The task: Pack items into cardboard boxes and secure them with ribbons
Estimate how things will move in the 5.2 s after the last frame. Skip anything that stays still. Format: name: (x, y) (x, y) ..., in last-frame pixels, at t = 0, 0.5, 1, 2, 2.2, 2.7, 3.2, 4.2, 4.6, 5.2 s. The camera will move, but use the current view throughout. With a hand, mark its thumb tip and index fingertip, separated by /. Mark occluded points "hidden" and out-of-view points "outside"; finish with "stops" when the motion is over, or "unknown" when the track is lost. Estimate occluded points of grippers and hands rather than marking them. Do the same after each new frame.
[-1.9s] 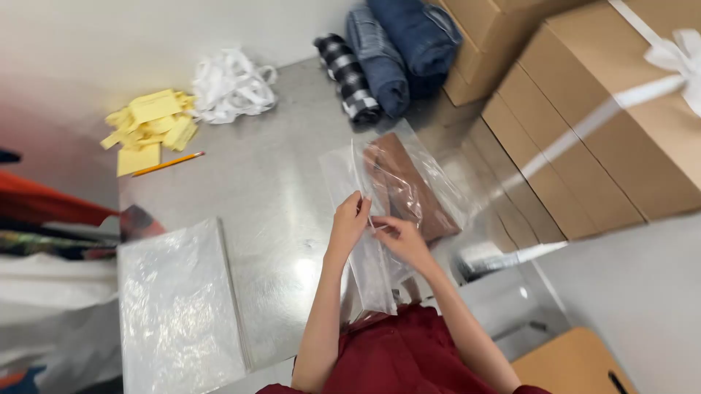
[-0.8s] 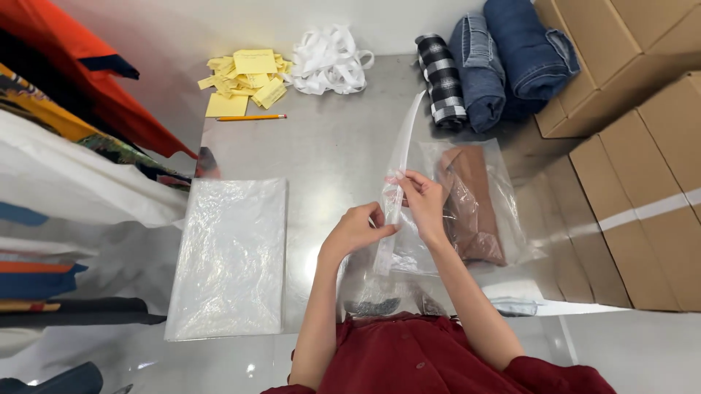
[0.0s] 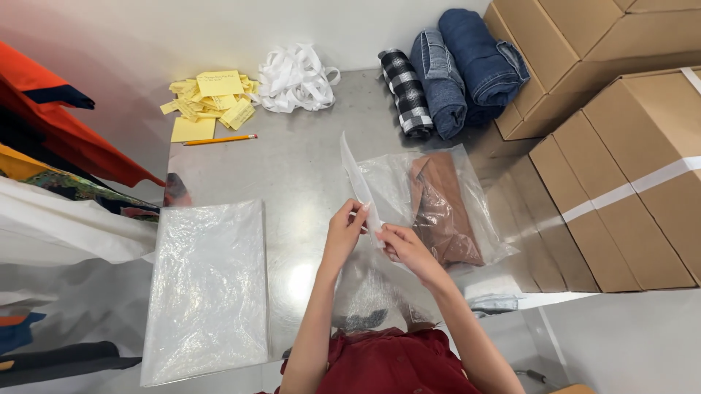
clear plastic zip bag: (425, 210) (420, 206) (420, 209) (418, 207) (413, 207) (409, 210) (420, 217) (398, 216) (397, 214) (384, 223)
rolled brown garment: (445, 209) (445, 209) (445, 209) (445, 209) (445, 209) (445, 209) (445, 209) (445, 209) (445, 209) (425, 213)
left hand: (368, 206)/(370, 216) (369, 231)/(363, 231) (357, 235)/(355, 242) (347, 241)/(361, 252) (349, 209)/(357, 224) (344, 208)/(348, 215) (356, 221)/(345, 237) (327, 207)/(325, 204) (360, 198)/(348, 204) (388, 217)/(386, 219)
right hand: (378, 234)/(386, 248) (358, 224)/(371, 230) (354, 229)/(357, 239) (392, 190)/(393, 196) (369, 210)/(372, 219) (359, 216)/(359, 237) (351, 203)/(360, 213) (387, 195)/(391, 207) (403, 203)/(405, 215) (451, 207)/(454, 213)

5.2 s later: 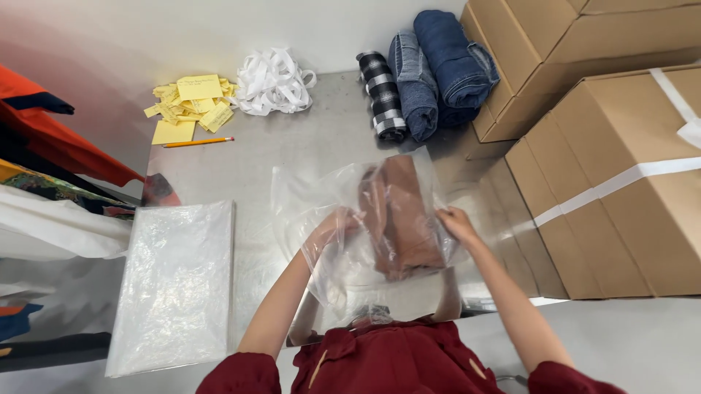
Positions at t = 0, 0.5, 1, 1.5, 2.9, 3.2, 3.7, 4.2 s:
clear plastic zip bag: (367, 224) (364, 219) (365, 230) (387, 214) (408, 215) stops
rolled brown garment: (400, 217) (389, 210) (382, 225) (332, 223) (338, 174) (309, 117) (333, 66) (335, 66)
left hand: (365, 219)/(365, 221) (373, 200)/(379, 207) (355, 203)/(363, 211) (337, 190)/(311, 196) (352, 144)/(334, 159) (301, 103)/(311, 120) (328, 56)/(327, 74) (350, 90)/(329, 82)
right hand: (434, 209)/(437, 215) (414, 202)/(409, 198) (430, 198)/(425, 199) (475, 207)/(474, 206) (340, 215)/(340, 164) (342, 157)/(348, 128) (386, 142)/(387, 136) (383, 150)/(381, 147)

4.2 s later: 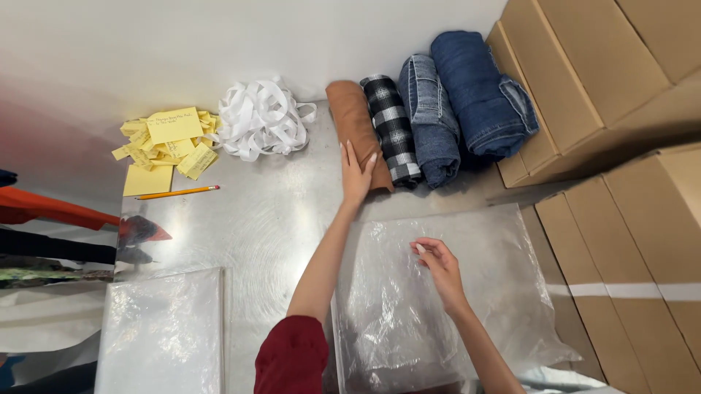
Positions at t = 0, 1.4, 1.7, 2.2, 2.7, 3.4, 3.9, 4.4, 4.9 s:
clear plastic zip bag: (444, 298) (423, 319) (419, 327) (423, 326) (417, 324) (407, 327) (404, 326) (445, 314) (444, 318)
rolled brown garment: (358, 135) (353, 148) stops
left hand: (374, 153)/(347, 139) (365, 312)/(349, 291) (365, 312)/(349, 290) (401, 369)/(383, 341) (365, 379)/(343, 353) (329, 369)/(297, 358) (304, 317)/(295, 315) (512, 321)/(493, 316) (446, 348)/(433, 319)
right hand: (420, 248)/(416, 240) (393, 350)/(389, 321) (545, 344)/(553, 323) (457, 363)/(448, 342) (393, 337)/(383, 315) (483, 299)/(489, 274) (513, 328)/(505, 319) (513, 319)/(495, 320) (490, 325)/(488, 329)

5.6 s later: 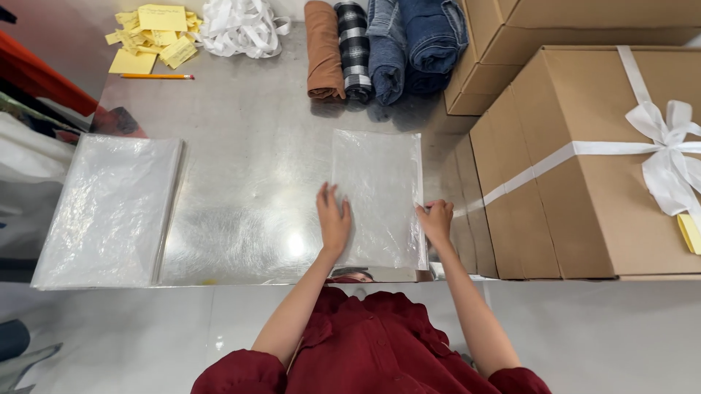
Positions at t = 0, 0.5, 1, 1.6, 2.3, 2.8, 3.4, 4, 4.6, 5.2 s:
clear plastic zip bag: (378, 199) (372, 204) (242, 193) (125, 211) (101, 204) (124, 203) (140, 205) (123, 201) (108, 194) (108, 194)
left hand: (345, 201)/(337, 185) (341, 195)/(334, 198) (194, 182)/(190, 181) (91, 202)/(91, 208) (70, 176)/(55, 160) (100, 180)/(98, 165) (122, 147)/(118, 134) (92, 216)/(88, 201) (88, 214)/(86, 202) (138, 131)/(158, 130)
right hand: (415, 207)/(428, 206) (410, 202)/(413, 208) (291, 191)/(292, 184) (161, 209)/(170, 209) (137, 185)/(162, 169) (140, 165)/(159, 145) unknown

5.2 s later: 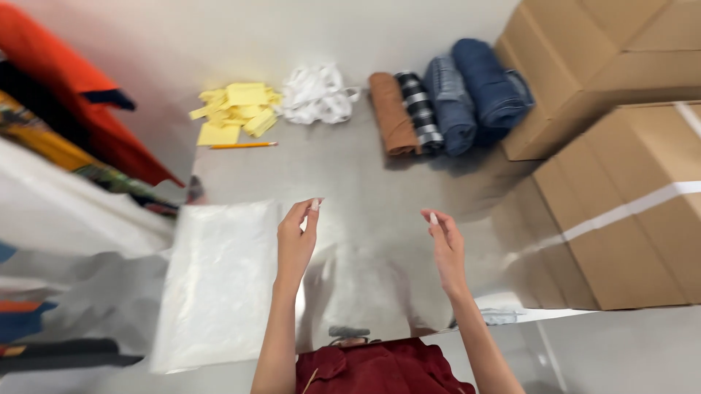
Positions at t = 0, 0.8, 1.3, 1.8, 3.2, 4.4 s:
flat cardboard box: (663, 192) (663, 192) (663, 192) (621, 199) (375, 249) (416, 217)
white ribbon: (685, 186) (685, 186) (685, 186) (648, 184) (378, 242) (415, 211)
yellow paper note: hidden outside outside outside (507, 269) (486, 273)
left hand: (317, 204)/(323, 201) (506, 177)/(511, 183) (584, 192)/(574, 201) (682, 145)/(598, 167) (348, 311)/(344, 314) (402, 296)/(380, 285)
right hand: (434, 219)/(425, 212) (638, 195)/(657, 191) (624, 197)/(643, 188) (596, 226)/(600, 207) (500, 237)/(512, 237) (462, 236)/(463, 227)

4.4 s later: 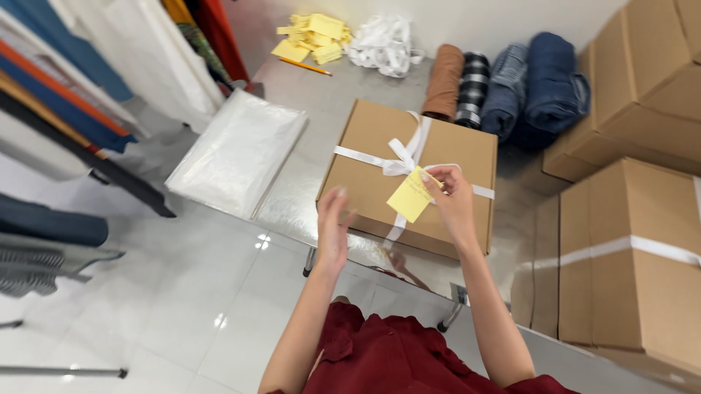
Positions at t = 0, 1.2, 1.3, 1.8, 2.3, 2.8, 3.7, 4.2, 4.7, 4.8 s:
yellow paper note: (414, 195) (315, 48) (319, 36) (322, 25) stops
left hand: (344, 193)/(337, 187) (313, 59)/(310, 59) (320, 48)/(314, 47) (331, 63)/(332, 64) (378, 122)/(380, 122) (399, 159)/(401, 153) (413, 173)/(415, 169) (410, 168)/(414, 168) (377, 146)/(392, 147) (380, 147)/(394, 150)
right hand: (422, 176)/(428, 170) (349, 101)/(364, 92) (349, 102)/(363, 93) (354, 101)/(364, 98) (436, 148)/(439, 144) (445, 168)/(445, 174) (374, 176)/(373, 167) (318, 182)/(317, 171) (404, 186)/(412, 187) (407, 188)/(413, 190)

